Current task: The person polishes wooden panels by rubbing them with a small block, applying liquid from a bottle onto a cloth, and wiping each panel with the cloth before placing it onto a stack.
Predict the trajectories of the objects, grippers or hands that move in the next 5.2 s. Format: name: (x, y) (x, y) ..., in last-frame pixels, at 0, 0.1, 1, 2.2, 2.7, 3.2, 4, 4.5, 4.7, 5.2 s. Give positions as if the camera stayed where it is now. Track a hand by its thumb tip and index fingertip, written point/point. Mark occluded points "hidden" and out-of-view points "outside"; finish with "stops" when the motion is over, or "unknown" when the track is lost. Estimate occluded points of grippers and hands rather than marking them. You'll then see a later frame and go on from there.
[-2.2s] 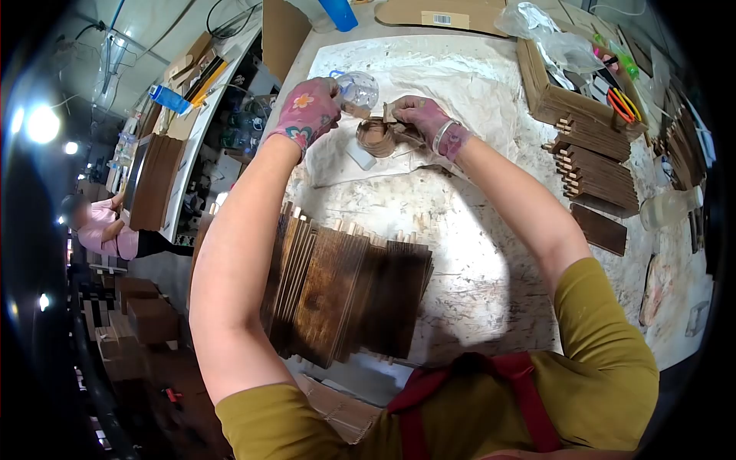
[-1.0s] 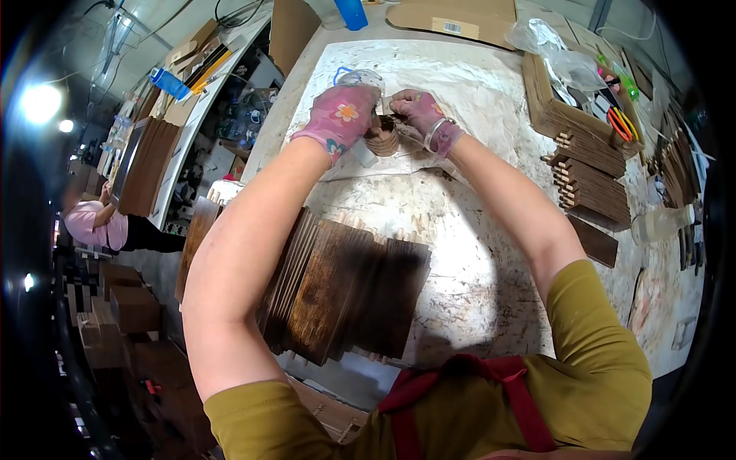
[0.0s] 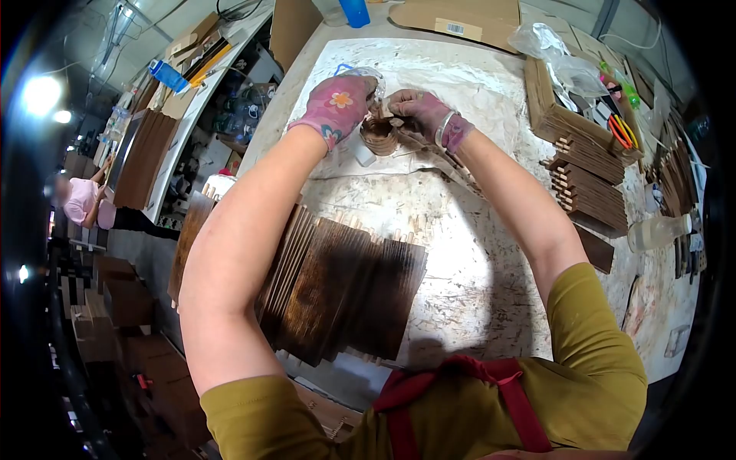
single dark wooden panel: (593, 250) (593, 250) (593, 250) (593, 250) (593, 250) (593, 250) (570, 297) (553, 330) stops
stack of brown wooden panels: (589, 187) (589, 187) (589, 187) (593, 192) (587, 185) (581, 214) (583, 241) stops
small brown block: (386, 108) (385, 107) (399, 109) hidden hidden hidden (613, 326) (598, 335) (594, 331) (584, 372)
left hand: (359, 105)/(362, 95) (363, 104)/(366, 92) (363, 100)/(369, 98) (582, 171)/(565, 142) (576, 148)/(561, 138) (563, 180)/(549, 164) (561, 325)/(565, 290) (555, 356)/(576, 330) stops
right hand: (389, 105)/(386, 104) (387, 103)/(383, 99) (408, 104)/(398, 105) (631, 306)/(623, 296) (625, 172)/(622, 163) (625, 211)/(624, 200) (618, 329)/(612, 324) (603, 336)/(599, 327) (597, 334)/(595, 327) (593, 370)/(589, 370)

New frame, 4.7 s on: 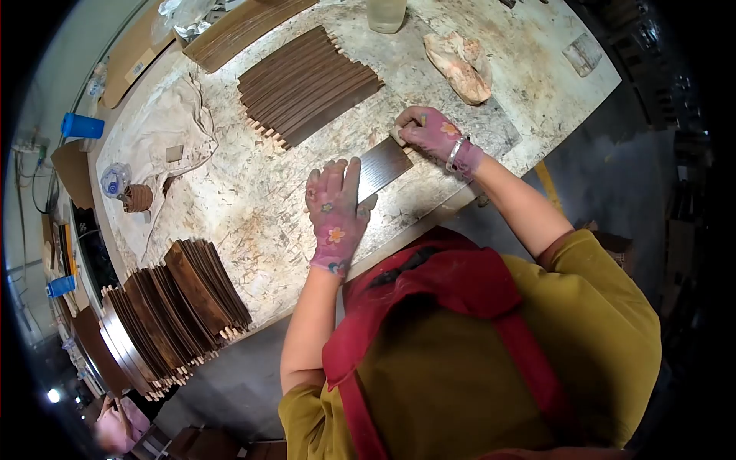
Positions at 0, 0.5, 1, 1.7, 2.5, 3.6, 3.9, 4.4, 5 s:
single dark wooden panel: (368, 175) (368, 175) (353, 193) (360, 183) (362, 184) (355, 172) (352, 175) (350, 174) (361, 168)
small brown block: (398, 135) (425, 179) (393, 173) (348, 165) (341, 154) (371, 132) (405, 175) (397, 162) (387, 147)
left hand: (369, 199)/(357, 161) (369, 198)/(359, 165) (389, 217)/(379, 190) (401, 221)/(391, 194) (390, 227)/(386, 211) (352, 215)/(330, 174) (343, 203)/(330, 173) (335, 199)/(329, 168) (370, 193)/(357, 161)
right hand: (400, 133)/(399, 129) (433, 169)/(433, 172) (302, 195)/(300, 192) (354, 166)/(353, 160) (346, 147)/(333, 137) (374, 130)/(374, 129) (408, 175)/(411, 172) (340, 234)/(343, 226) (391, 141)/(393, 134)

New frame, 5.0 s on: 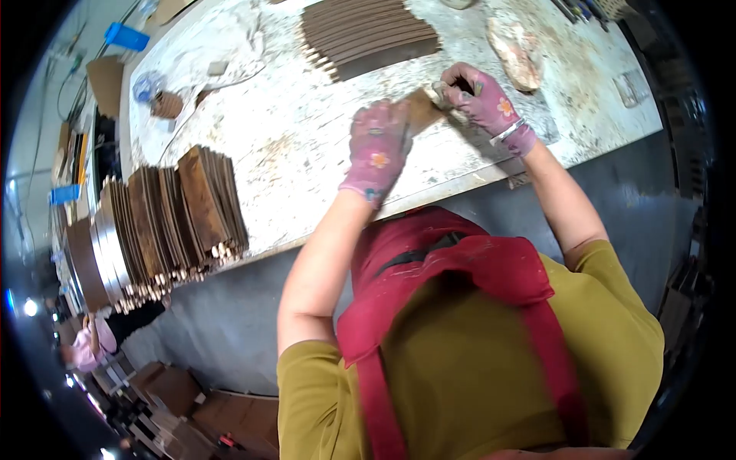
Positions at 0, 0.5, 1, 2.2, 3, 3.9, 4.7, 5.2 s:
single dark wooden panel: (403, 118) (401, 125) (399, 133) (420, 128) (399, 134) (392, 135) (387, 137) (408, 130)
stained crumpled cloth: (514, 51) (514, 51) (514, 51) (335, 109) (369, 166) (334, 128) (318, 105) (438, 143)
small brown block: (437, 94) (427, 81) (415, 67) (461, 89) (428, 96) (424, 101) (422, 101) hidden
left hand: (408, 138)/(403, 103) (426, 162)/(421, 145) (407, 160)/(402, 133) (348, 111)/(324, 80) (358, 189)/(360, 150) (327, 139)/(315, 118) (317, 111)/(314, 99) (428, 145)/(451, 121)
right hand: (443, 88)/(446, 86) (345, 168)/(339, 170) (416, 64)/(414, 60) (476, 85)/(451, 67) (438, 89)/(425, 81) (434, 93)/(419, 83) (429, 100)/(415, 88) (323, 174)/(313, 157)

